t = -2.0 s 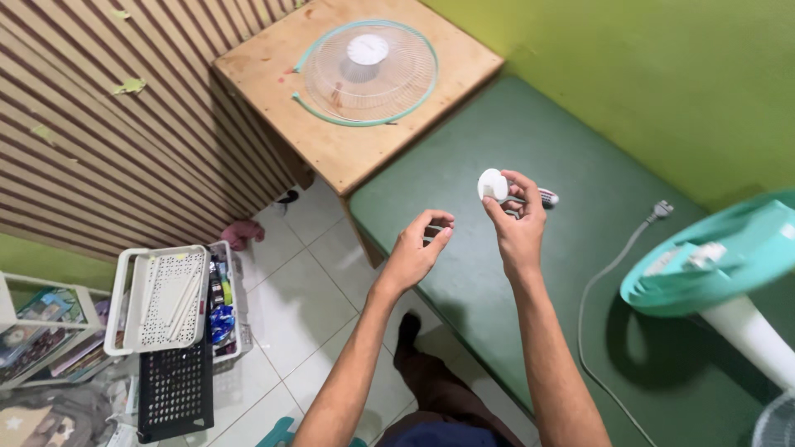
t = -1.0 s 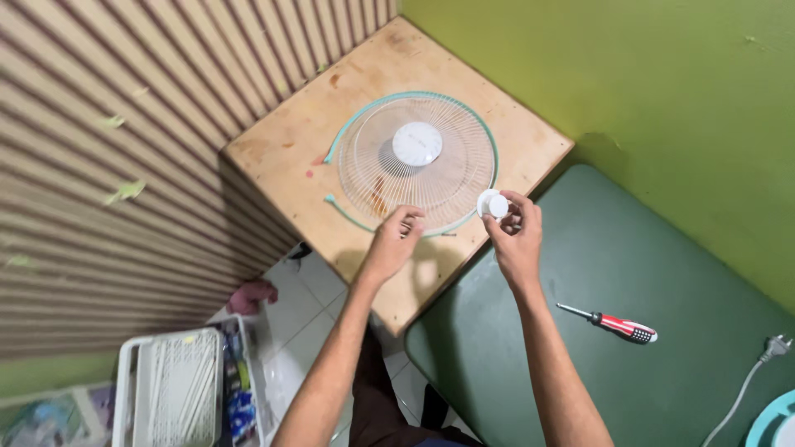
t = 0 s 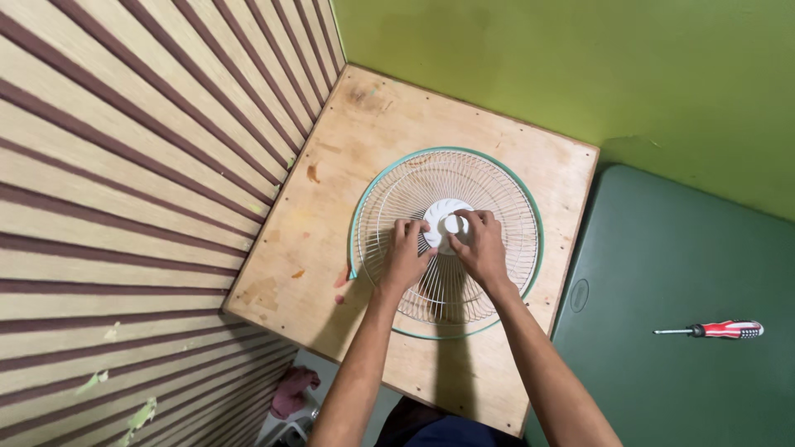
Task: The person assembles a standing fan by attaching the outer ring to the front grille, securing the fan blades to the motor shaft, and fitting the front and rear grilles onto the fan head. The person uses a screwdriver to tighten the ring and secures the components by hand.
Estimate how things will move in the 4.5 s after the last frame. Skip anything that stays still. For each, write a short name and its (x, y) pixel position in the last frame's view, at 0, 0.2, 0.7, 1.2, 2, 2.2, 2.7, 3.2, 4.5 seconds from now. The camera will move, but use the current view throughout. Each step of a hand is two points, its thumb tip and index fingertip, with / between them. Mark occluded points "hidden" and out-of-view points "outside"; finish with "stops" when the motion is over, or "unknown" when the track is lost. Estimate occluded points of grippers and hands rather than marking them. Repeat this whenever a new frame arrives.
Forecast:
white round blade cap: (455, 225) (452, 222) (435, 228) (435, 228) (435, 228) (435, 228) hidden hidden hidden
left hand: (435, 250)/(425, 227) (436, 250)/(426, 228) (430, 241)/(422, 221) (553, 304)/(576, 303) outside outside outside outside outside
right hand: (449, 237)/(457, 214) (446, 236)/(457, 212) (471, 233)/(497, 215) (616, 308)/(614, 295) outside outside outside outside outside

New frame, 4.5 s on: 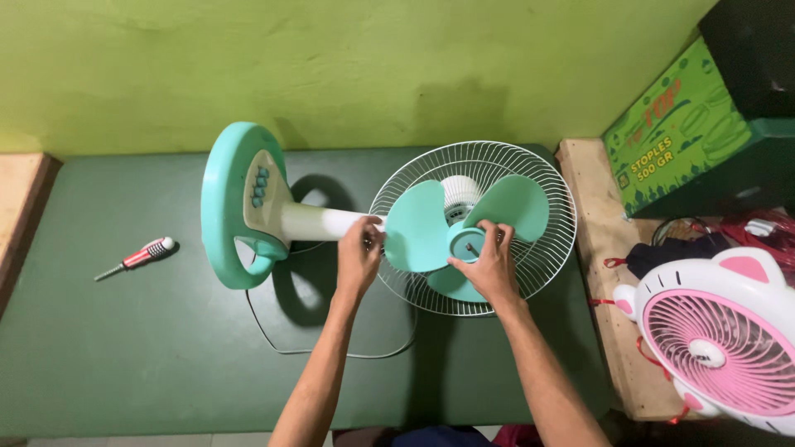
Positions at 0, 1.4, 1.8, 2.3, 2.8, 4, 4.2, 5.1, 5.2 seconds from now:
left hand: (381, 234)/(380, 224) (372, 255)/(381, 235) (373, 257)/(381, 235) (369, 257)/(380, 235) (369, 256)/(379, 235) (376, 261)/(379, 234) (380, 265)/(379, 237) (376, 256)/(377, 235) (378, 259)/(380, 243)
right hand: (450, 261)/(481, 223) (469, 250)/(471, 229) (468, 250)/(471, 226) (465, 252)/(481, 228) (466, 251)/(476, 227) (447, 265)/(476, 231) stops

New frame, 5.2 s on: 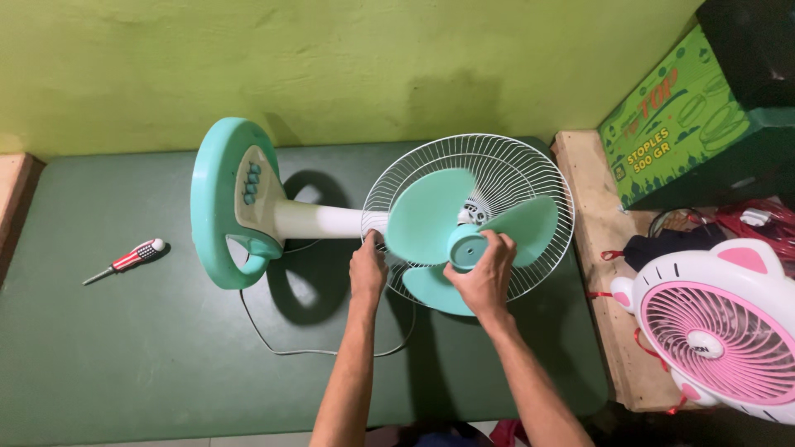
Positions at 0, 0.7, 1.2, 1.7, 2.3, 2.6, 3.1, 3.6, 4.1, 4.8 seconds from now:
teal three-blade fan propeller: (468, 251) (461, 253) (373, 250) (172, 296) outside outside outside outside outside outside
teal and white fan body with rear grille: (344, 222) (346, 225) (306, 228) stops
left hand: (378, 257)/(380, 241) (384, 266)/(379, 247) (288, 279)/(307, 274) (59, 361)/(96, 358) outside outside outside outside outside outside
right hand: (450, 263)/(480, 231) (438, 267)/(479, 236) (348, 269)/(388, 234) (164, 326)/(183, 268) (37, 340)/(72, 297) outside outside outside outside outside

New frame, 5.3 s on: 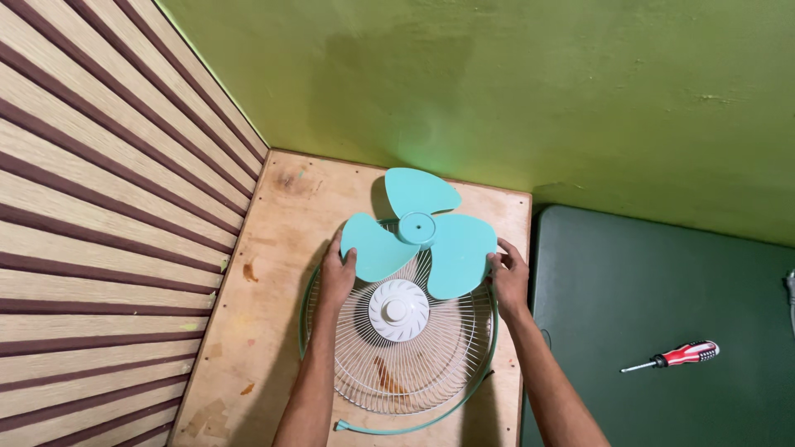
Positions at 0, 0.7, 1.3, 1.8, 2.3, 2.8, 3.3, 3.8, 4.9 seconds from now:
left hand: (353, 249)/(339, 228) (356, 256)/(341, 240) (544, 345)/(541, 315) outside outside outside outside outside outside
right hand: (492, 254)/(494, 240) (527, 276)/(520, 270) (620, 346)/(608, 330) outside outside outside outside outside outside

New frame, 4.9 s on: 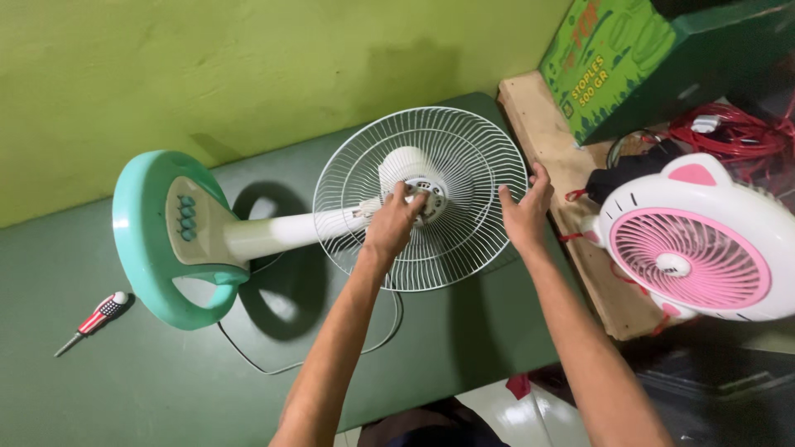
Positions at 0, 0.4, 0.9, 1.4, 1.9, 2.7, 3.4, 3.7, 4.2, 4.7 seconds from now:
left hand: (402, 217)/(425, 195) (406, 216)/(427, 194) (420, 221)/(419, 192) (436, 214)/(402, 205) (432, 215)/(413, 216) (415, 218)/(420, 197) (434, 218)/(408, 210) (424, 215)/(427, 198) (419, 220)/(414, 200) (422, 223)/(414, 195)
right hand: (502, 189)/(535, 164) (509, 169)/(509, 171) (507, 177)/(502, 181) (509, 176)/(501, 183) (510, 179)/(503, 186) stops

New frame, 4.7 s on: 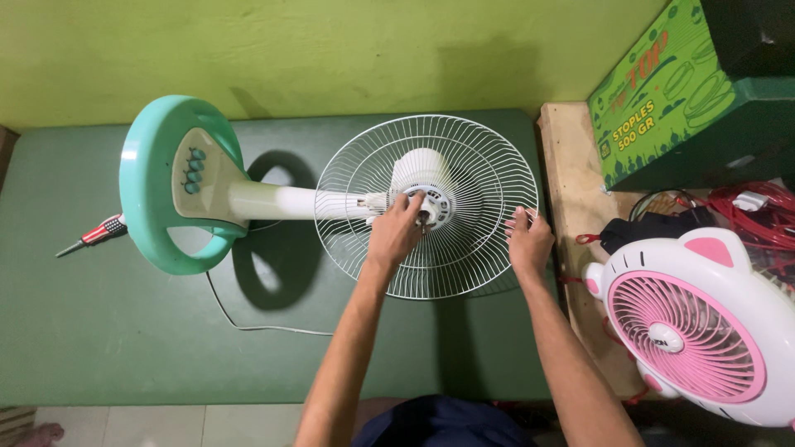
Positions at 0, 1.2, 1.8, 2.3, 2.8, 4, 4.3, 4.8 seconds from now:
left hand: (421, 226)/(419, 197) (423, 221)/(411, 210) (423, 222)/(414, 209) (422, 221)/(415, 210) (425, 223)/(413, 219) (426, 221)/(414, 208) (421, 224)/(429, 205) (427, 223)/(433, 204)

